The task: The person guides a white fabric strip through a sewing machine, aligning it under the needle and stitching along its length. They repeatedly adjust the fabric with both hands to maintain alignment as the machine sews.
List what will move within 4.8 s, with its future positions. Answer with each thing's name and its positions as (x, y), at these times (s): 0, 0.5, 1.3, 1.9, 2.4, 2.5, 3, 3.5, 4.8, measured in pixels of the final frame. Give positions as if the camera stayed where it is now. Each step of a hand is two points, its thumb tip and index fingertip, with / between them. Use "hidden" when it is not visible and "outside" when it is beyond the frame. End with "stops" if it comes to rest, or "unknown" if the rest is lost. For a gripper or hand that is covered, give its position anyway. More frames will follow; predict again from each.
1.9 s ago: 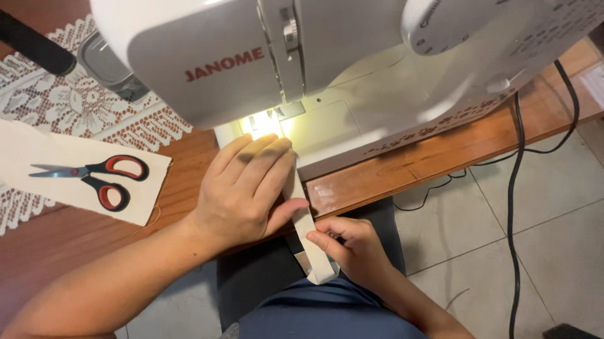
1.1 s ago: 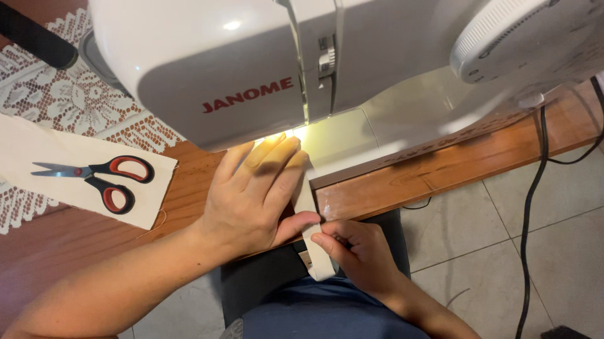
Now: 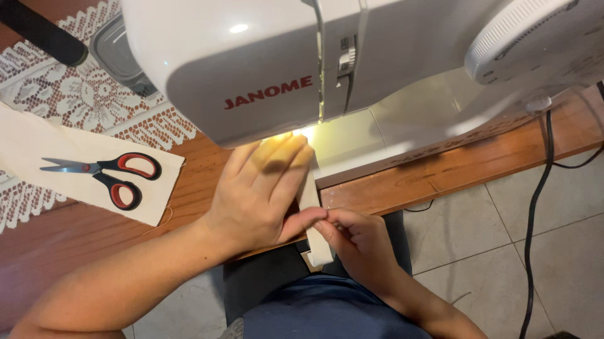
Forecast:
white fabric strip: (310, 195) (309, 191) (304, 183) (302, 186) (302, 181) (302, 183) (305, 187) (308, 189) (307, 184)
left hand: (327, 214)/(307, 151) (332, 210)/(305, 150) (209, 238)/(213, 265) outside outside outside/(14, 203) (305, 214)/(296, 175) (318, 210)/(308, 169) (319, 197)/(302, 145)
right hand: (318, 223)/(321, 233) (322, 218)/(313, 214) (315, 208)/(318, 218) (313, 207)/(314, 217) (311, 204)/(312, 211) (311, 205)/(312, 212) (313, 208)/(311, 212) (315, 209)/(313, 212) (318, 205)/(313, 208)

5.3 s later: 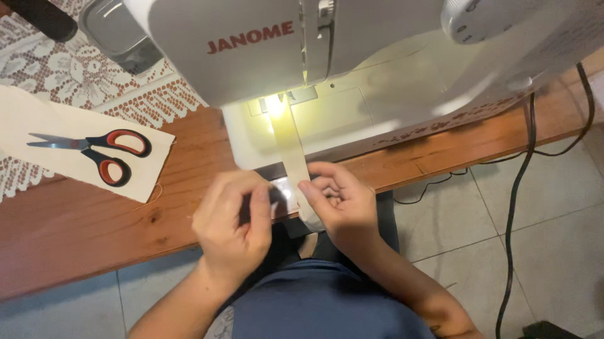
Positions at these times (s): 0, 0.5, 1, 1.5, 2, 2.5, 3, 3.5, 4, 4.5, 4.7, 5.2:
white fabric strip: (293, 160) (296, 178) (295, 190) (295, 191) (295, 192) (297, 195) (298, 189) (302, 188) (304, 183) stops
left hand: (271, 185)/(272, 175) (281, 191)/(315, 172) (255, 209)/(322, 188) (266, 215)/(334, 202) (280, 211)/(347, 206) (326, 228)/(348, 231) (311, 285)/(304, 249) (312, 202)/(297, 151) (328, 195)/(301, 136) (330, 190)/(301, 129) (329, 188)/(298, 125) (335, 201)/(302, 132)
right hand: (302, 186)/(306, 178) (300, 214)/(310, 207) (302, 237)/(302, 235) (304, 245)/(306, 252) (302, 247)/(309, 256) (317, 209)/(321, 200) (304, 226)/(304, 224) (306, 222)/(312, 229) (305, 219)/(313, 225) (306, 217)/(320, 229) (306, 216)/(321, 229) (316, 215)/(307, 216)

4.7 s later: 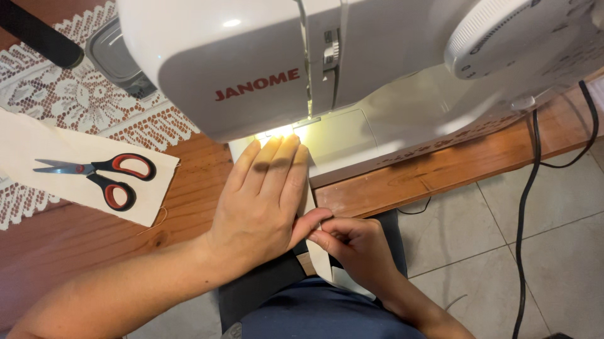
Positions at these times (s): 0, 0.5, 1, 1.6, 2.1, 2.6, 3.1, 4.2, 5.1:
white fabric strip: (310, 200) (310, 201) (309, 200) (307, 198) (305, 193) (302, 187) (304, 181) (307, 209) (308, 214)
left hand: (335, 209)/(302, 148) (342, 224)/(307, 154) (336, 217)/(303, 149) (336, 217)/(298, 140) (332, 210)/(296, 133) (330, 200)/(294, 128) (314, 183)/(295, 127) (306, 234)/(333, 225) (326, 248)/(344, 240)
right hand: (311, 235)/(327, 248) (321, 233)/(313, 234) (318, 228)/(322, 236) (317, 225)/(331, 239) (314, 222)/(324, 233) (311, 220)/(319, 229) (311, 216)/(318, 224) (313, 263)/(317, 258) (330, 262)/(347, 274)

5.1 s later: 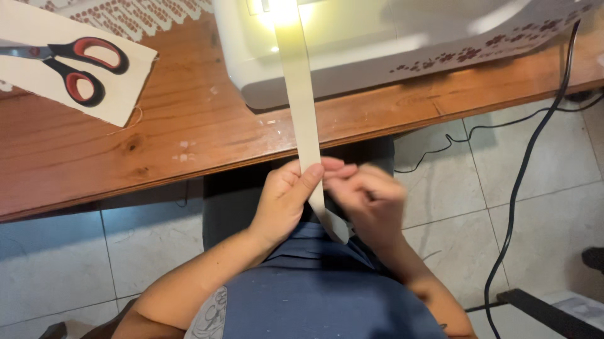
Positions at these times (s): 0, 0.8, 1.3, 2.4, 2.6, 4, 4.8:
white fabric strip: (305, 127) (305, 122) (308, 126) (308, 108) stops
left hand: (321, 165)/(342, 161) (301, 197)/(304, 192) (319, 97)/(311, 45) (321, 105)/(307, 34) (322, 104)/(306, 30) (321, 109)/(306, 25) (321, 116)/(310, 33)
right hand: (324, 182)/(341, 196) (315, 177)/(315, 183) (311, 175)/(314, 178) (313, 165)/(316, 173) (314, 163)/(317, 171) (315, 152)/(320, 165) (314, 147)/(312, 151)

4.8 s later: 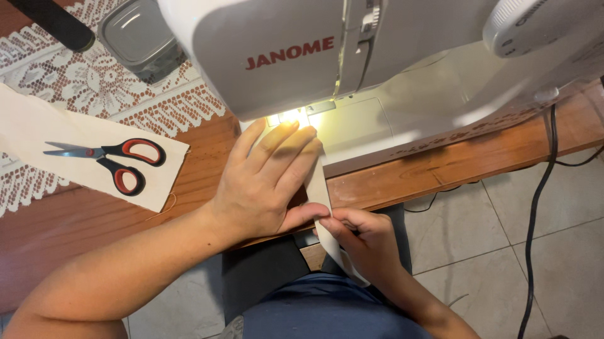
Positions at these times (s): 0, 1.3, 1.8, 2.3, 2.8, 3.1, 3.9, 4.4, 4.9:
left hand: (330, 213)/(316, 145) (331, 211)/(318, 142) (330, 205)/(316, 133) (333, 214)/(319, 144) (331, 204)/(316, 136) (328, 218)/(320, 148) (328, 202)/(315, 137) (327, 197)/(312, 131) (326, 209)/(315, 140)
right hand: (325, 221)/(323, 223) (326, 212)/(324, 222) (324, 208)/(319, 221) (325, 205)/(321, 215) (323, 202)/(319, 211) (323, 200)/(321, 205) (321, 195)/(317, 199) stops

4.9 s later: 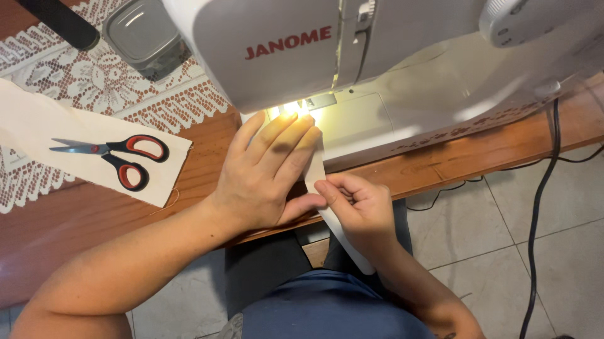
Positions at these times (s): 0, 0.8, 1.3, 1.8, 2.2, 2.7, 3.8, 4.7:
white fabric strip: (316, 179) (314, 183) (314, 195) (314, 194) (313, 189) (314, 191) (323, 192) (321, 188)
left hand: (327, 200)/(315, 132) (312, 190)/(340, 177) (309, 210)/(345, 197) (322, 227)/(355, 213) (334, 234)/(360, 220) (354, 266)/(371, 277) (349, 203)/(328, 148) (350, 196)/(334, 137)
right hand: (321, 186)/(318, 191) (318, 221)/(320, 219) (321, 251)/(325, 257) (324, 272)/(334, 279) (325, 276)/(337, 283) (329, 258)/(322, 227) (322, 250)/(340, 262) (322, 240)/(337, 254)

